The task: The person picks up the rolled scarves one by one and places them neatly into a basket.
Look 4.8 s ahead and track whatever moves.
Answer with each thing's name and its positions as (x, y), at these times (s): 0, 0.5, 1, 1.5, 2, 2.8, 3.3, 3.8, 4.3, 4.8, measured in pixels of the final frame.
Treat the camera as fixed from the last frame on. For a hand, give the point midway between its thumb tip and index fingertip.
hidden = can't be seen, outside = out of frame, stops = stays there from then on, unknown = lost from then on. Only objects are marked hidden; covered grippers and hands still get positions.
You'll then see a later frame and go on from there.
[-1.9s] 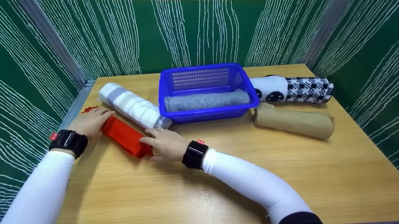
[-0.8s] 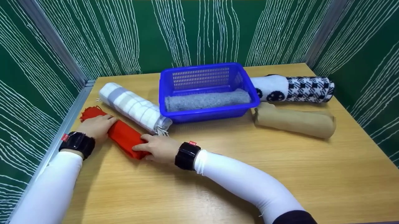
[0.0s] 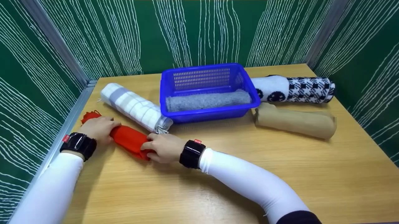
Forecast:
red rolled scarf: (125, 138) (126, 138) (126, 138) (125, 138) (125, 140) (128, 139) (131, 136) (133, 131) (136, 125) (140, 120)
left hand: (125, 132) (129, 135) (128, 132) (120, 129) (115, 131) (115, 132) (116, 129) (117, 126) (119, 121) (123, 115)
right hand: (152, 152) (146, 146) (151, 146) (154, 144) (156, 144) (162, 144) (165, 138) (168, 134) (169, 132) (174, 124)

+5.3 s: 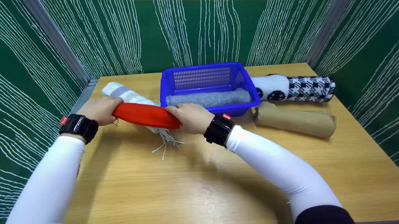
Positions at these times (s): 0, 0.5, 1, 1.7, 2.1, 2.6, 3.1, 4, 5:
red rolled scarf: (145, 115) (149, 111) (154, 107) (161, 102) (165, 100) (170, 97) (175, 94) (184, 91) (195, 86)
left hand: (127, 112) (127, 108) (131, 106) (136, 102) (139, 100) (145, 97) (149, 97) (158, 93) (168, 89)
right hand: (178, 119) (181, 114) (190, 107) (199, 101) (203, 97) (208, 94) (213, 91) (223, 86) (234, 80)

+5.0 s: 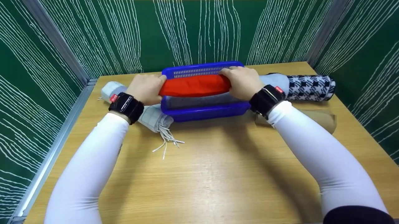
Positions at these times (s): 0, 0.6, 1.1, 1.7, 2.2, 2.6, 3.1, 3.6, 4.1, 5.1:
red rolled scarf: (195, 86) (201, 85) (205, 85) (209, 84) (210, 82) (211, 79) (209, 77) (209, 79) (209, 83) (208, 85)
left hand: (168, 89) (175, 88) (180, 88) (184, 88) (185, 85) (186, 82) (186, 80) (187, 81) (188, 84) (191, 85)
right hand: (234, 79) (241, 78) (246, 78) (249, 78) (248, 76) (249, 73) (246, 72) (243, 72) (242, 76) (241, 82)

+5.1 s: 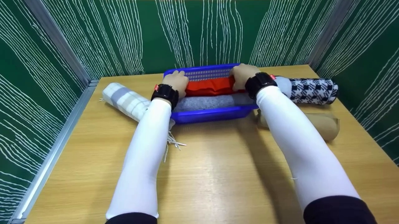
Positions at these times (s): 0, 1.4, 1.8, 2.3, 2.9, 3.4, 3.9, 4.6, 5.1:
left hand: (193, 88) (193, 88) (193, 93) (192, 97) (194, 89) (197, 85) (205, 83) (212, 87) (216, 91)

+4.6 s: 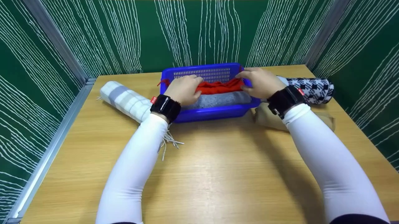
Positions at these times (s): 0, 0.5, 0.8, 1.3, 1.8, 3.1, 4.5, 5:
left hand: (210, 86) (215, 89) (220, 94) (230, 98) (236, 105) (244, 110) (255, 118) (261, 120)
right hand: (247, 82) (248, 86) (249, 91) (252, 96) (259, 100) (283, 105) (309, 122) (309, 122)

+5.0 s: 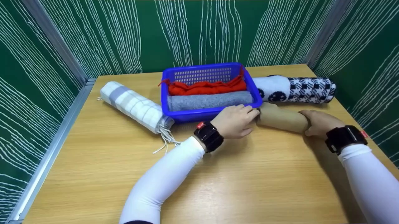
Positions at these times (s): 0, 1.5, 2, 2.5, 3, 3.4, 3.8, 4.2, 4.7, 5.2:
tan rolled scarf: (295, 121) (285, 128) (282, 131) (280, 131) (279, 132) (280, 131) (281, 130) (282, 128) stops
left hand: (263, 121) (276, 129) (277, 130) (275, 132) (271, 133) (271, 133) (272, 131) stops
right hand: (310, 122) (303, 129) (299, 130) (297, 132) (297, 131) (297, 130) (298, 128) (299, 126) (299, 124) (301, 121)

